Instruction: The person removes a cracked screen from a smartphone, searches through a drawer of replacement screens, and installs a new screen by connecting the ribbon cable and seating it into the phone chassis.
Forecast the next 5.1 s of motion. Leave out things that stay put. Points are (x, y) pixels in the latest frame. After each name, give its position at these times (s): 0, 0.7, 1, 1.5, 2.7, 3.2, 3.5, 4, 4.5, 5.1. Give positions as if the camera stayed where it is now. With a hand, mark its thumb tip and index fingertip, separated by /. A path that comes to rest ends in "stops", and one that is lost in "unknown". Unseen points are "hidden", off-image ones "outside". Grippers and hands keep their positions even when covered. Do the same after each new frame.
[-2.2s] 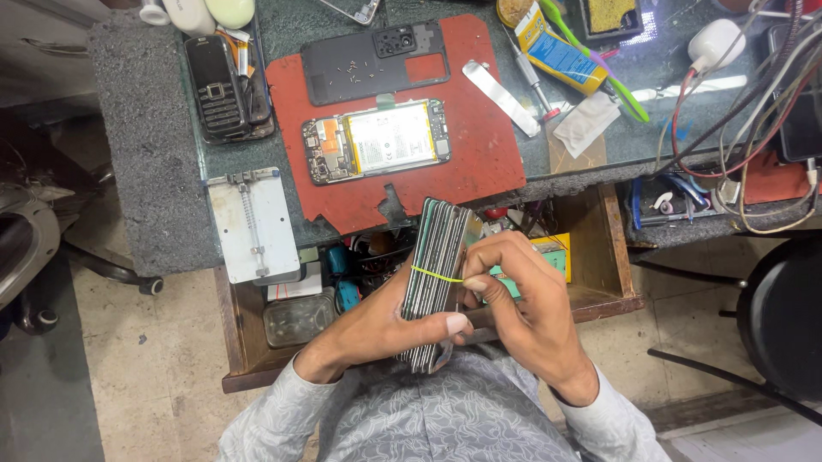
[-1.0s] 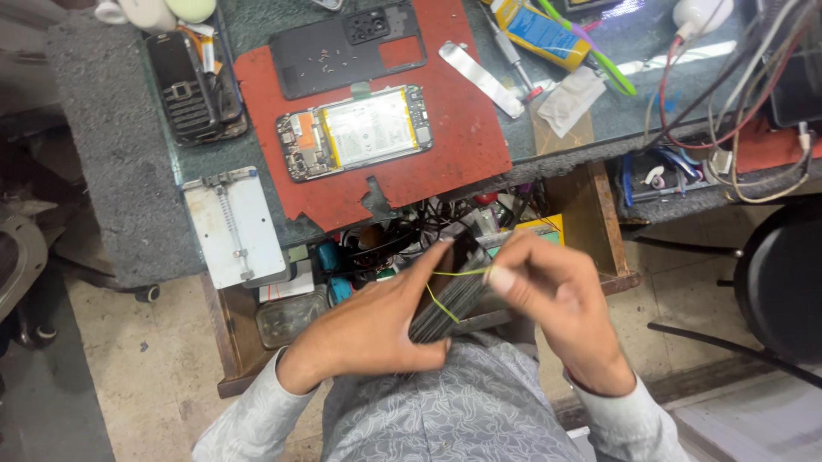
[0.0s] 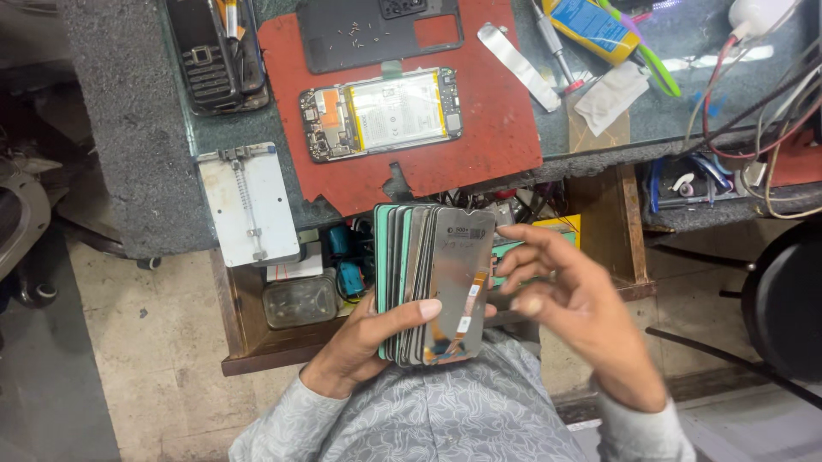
stack of replacement phone screens: (434, 285) (420, 268) (435, 265) (444, 264) (455, 272) (507, 271) (523, 265) (542, 254) (531, 245) (482, 272)
green-backed replacement screen with QR code: hidden hidden hidden hidden (410, 273) (438, 270) (431, 265) (396, 139) (423, 78) (423, 78)
left hand: (432, 308)/(460, 271) (414, 294)/(433, 253) (418, 294)/(432, 253) (408, 288)/(424, 245) (409, 285)/(418, 251) (393, 275)/(412, 240) (386, 271)/(407, 235) (354, 139)/(361, 106) (313, 144)/(322, 102) (412, 284)/(420, 250)
right hand: (515, 291)/(507, 236) (536, 256)/(534, 214) (505, 261)/(498, 235) (516, 260)/(502, 239) (520, 262)/(503, 255) (542, 259)/(529, 254) (557, 248)/(537, 242) (574, 244)/(558, 239) (561, 235)/(548, 234) (521, 258)/(499, 250)

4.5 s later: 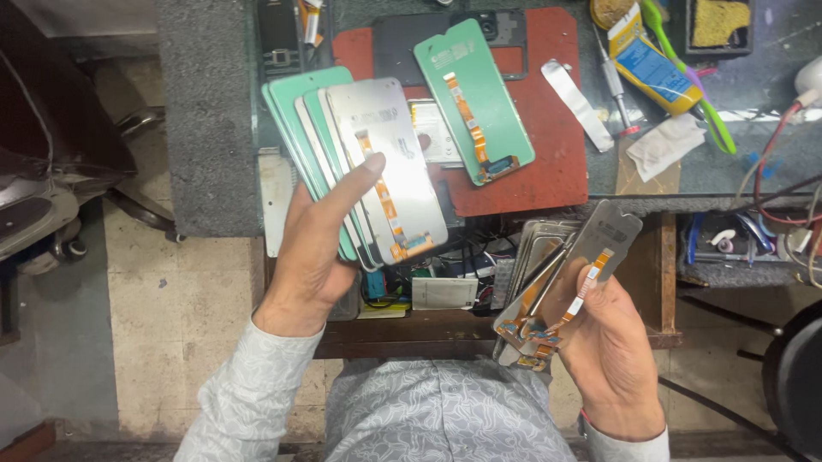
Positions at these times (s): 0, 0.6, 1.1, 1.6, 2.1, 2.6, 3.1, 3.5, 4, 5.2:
stack of replacement phone screens: (563, 285) (513, 306) (519, 325) (540, 329) (538, 319) (530, 319) (564, 305) (566, 294) (577, 289) (464, 377)
green-backed Crown replacement screen: hidden (421, 205) (422, 217) (408, 214) (414, 248) (442, 272) (448, 142) (459, 130) (517, 137) (517, 137)
green-backed G-Lite replacement screen: hidden hidden hidden (377, 254) (388, 257) (400, 257) (392, 128) (407, 133) (423, 118) (445, 142)
left hand: (377, 167)/(386, 125) (445, 309)/(455, 276) (444, 317)/(455, 291) (432, 306)/(454, 286) (425, 301)/(448, 287) (412, 268)/(456, 266) (430, 146)/(465, 135) (402, 111)/(440, 108) (428, 132)/(449, 103) (455, 381)/(500, 362)
right hand: (595, 281)/(581, 277) (552, 298)/(530, 286) (559, 310)/(527, 296) (582, 311)/(555, 293) (574, 306)/(553, 290) (565, 302)/(541, 288) (609, 294)/(586, 273) (614, 283)/(590, 263) (627, 280)/(606, 261) (530, 387)/(532, 337)

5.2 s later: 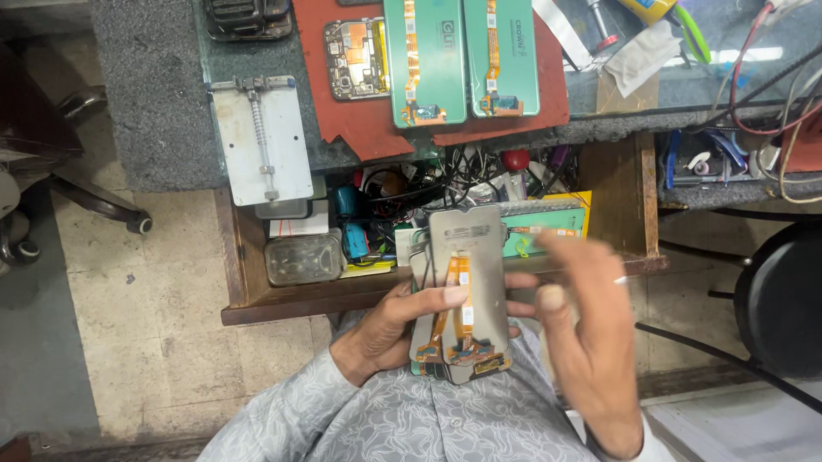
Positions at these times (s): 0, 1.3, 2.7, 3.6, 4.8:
stack of replacement phone screens: (462, 293) (466, 297) (420, 274) (402, 223) (459, 261)
yellow-green rubber band: hidden hidden hidden (487, 239) (458, 201)
left hand: (454, 292)/(498, 277) (434, 255)/(512, 269) (444, 332)/(467, 255) (431, 266)/(461, 203) (465, 312)/(472, 235)
right hand: (532, 285)/(530, 240) (522, 262)/(521, 229) (525, 247)/(539, 235) (520, 247)/(513, 244) (513, 268)/(440, 237)

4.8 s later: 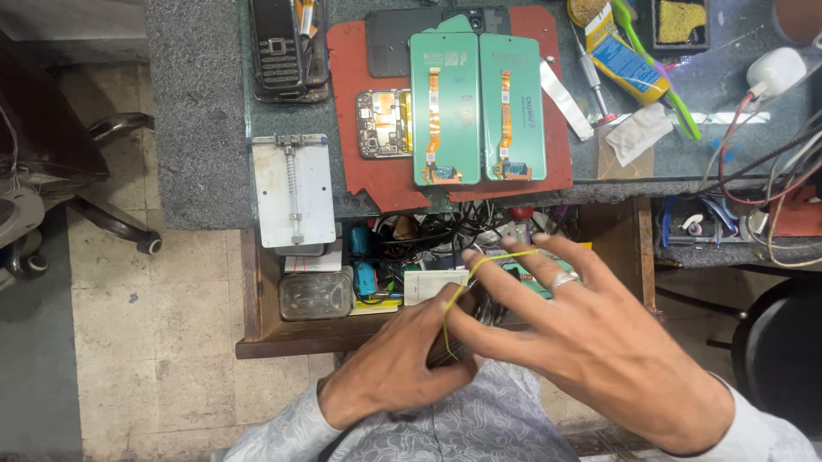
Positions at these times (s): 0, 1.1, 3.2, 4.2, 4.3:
stack of replacement phone screens: (469, 321) (466, 335) outside hidden hidden
yellow-green rubber band: (473, 272) (433, 331) hidden hidden hidden
green-backed Crown replacement screen: (512, 109) (512, 109) (512, 109) (512, 109) (519, 93)
left hand: (473, 371)/(481, 297) (434, 366)/(452, 277) (191, 229)/(189, 192) (463, 182)/(445, 115) (474, 181)/(454, 105)
right hand: (520, 336)/(456, 307) (619, 410)/(484, 299) outside (522, 167)/(559, 72) (525, 157)/(551, 76)

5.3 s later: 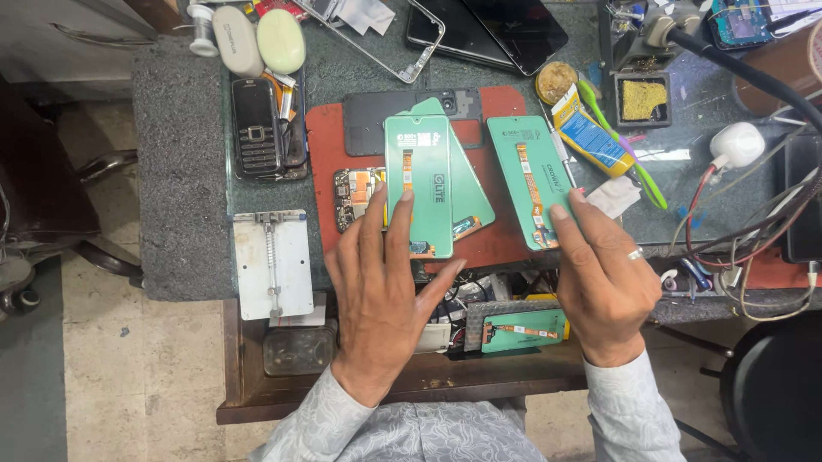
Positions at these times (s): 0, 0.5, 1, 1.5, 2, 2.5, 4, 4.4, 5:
green-backed replacement screen with QR code: (462, 180) (462, 180) (462, 180) (433, 172) (506, 174) (527, 175) (525, 165) stops
green-backed Crown replacement screen: (533, 181) (520, 174) (493, 207) stops
green-backed G-Lite replacement screen: (419, 186) (416, 185) (410, 186) (407, 177) (384, 169) (409, 178) (435, 278) (445, 302) (551, 289)
left hand: (459, 268)/(403, 197) (443, 259)/(387, 186) (423, 267)/(349, 189) (358, 262)/(329, 199) (343, 268)/(315, 206) (354, 275)/(338, 207) (426, 303)/(420, 252) (447, 314)/(418, 239) (429, 288)/(408, 238)
right hand: (577, 231)/(557, 204) (538, 244)/(536, 212) (474, 228)/(496, 191) (437, 239)/(486, 170) (501, 236)/(553, 195) (513, 235)/(575, 191) (436, 338)/(491, 243) (444, 362)/(491, 263) (517, 352)/(533, 249)

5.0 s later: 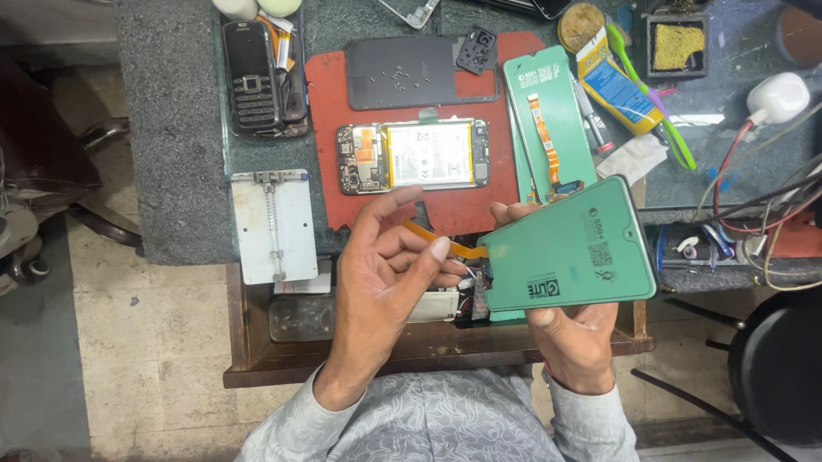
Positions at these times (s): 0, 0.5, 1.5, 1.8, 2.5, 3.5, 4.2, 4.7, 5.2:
green-backed G-Lite replacement screen: (568, 250) (599, 229) (545, 225) (524, 240) (495, 159) (473, 123) (498, 123) (500, 123) (486, 128)
left hand: (440, 245)/(418, 193) (408, 236)/(367, 168) (419, 249)/(402, 153) (412, 250)/(430, 220) (359, 209)/(365, 203) (347, 168)/(342, 153) (361, 160)/(352, 140) (350, 187)/(352, 151) (363, 220)/(360, 179)
right hand: (536, 309)/(554, 203) (591, 287)/(583, 195) (529, 273)/(544, 190) (520, 279)/(497, 174) (514, 178)/(547, 128) (402, 184)/(386, 168) (413, 185)/(403, 165) (426, 194)/(401, 170) (418, 195)/(387, 172)

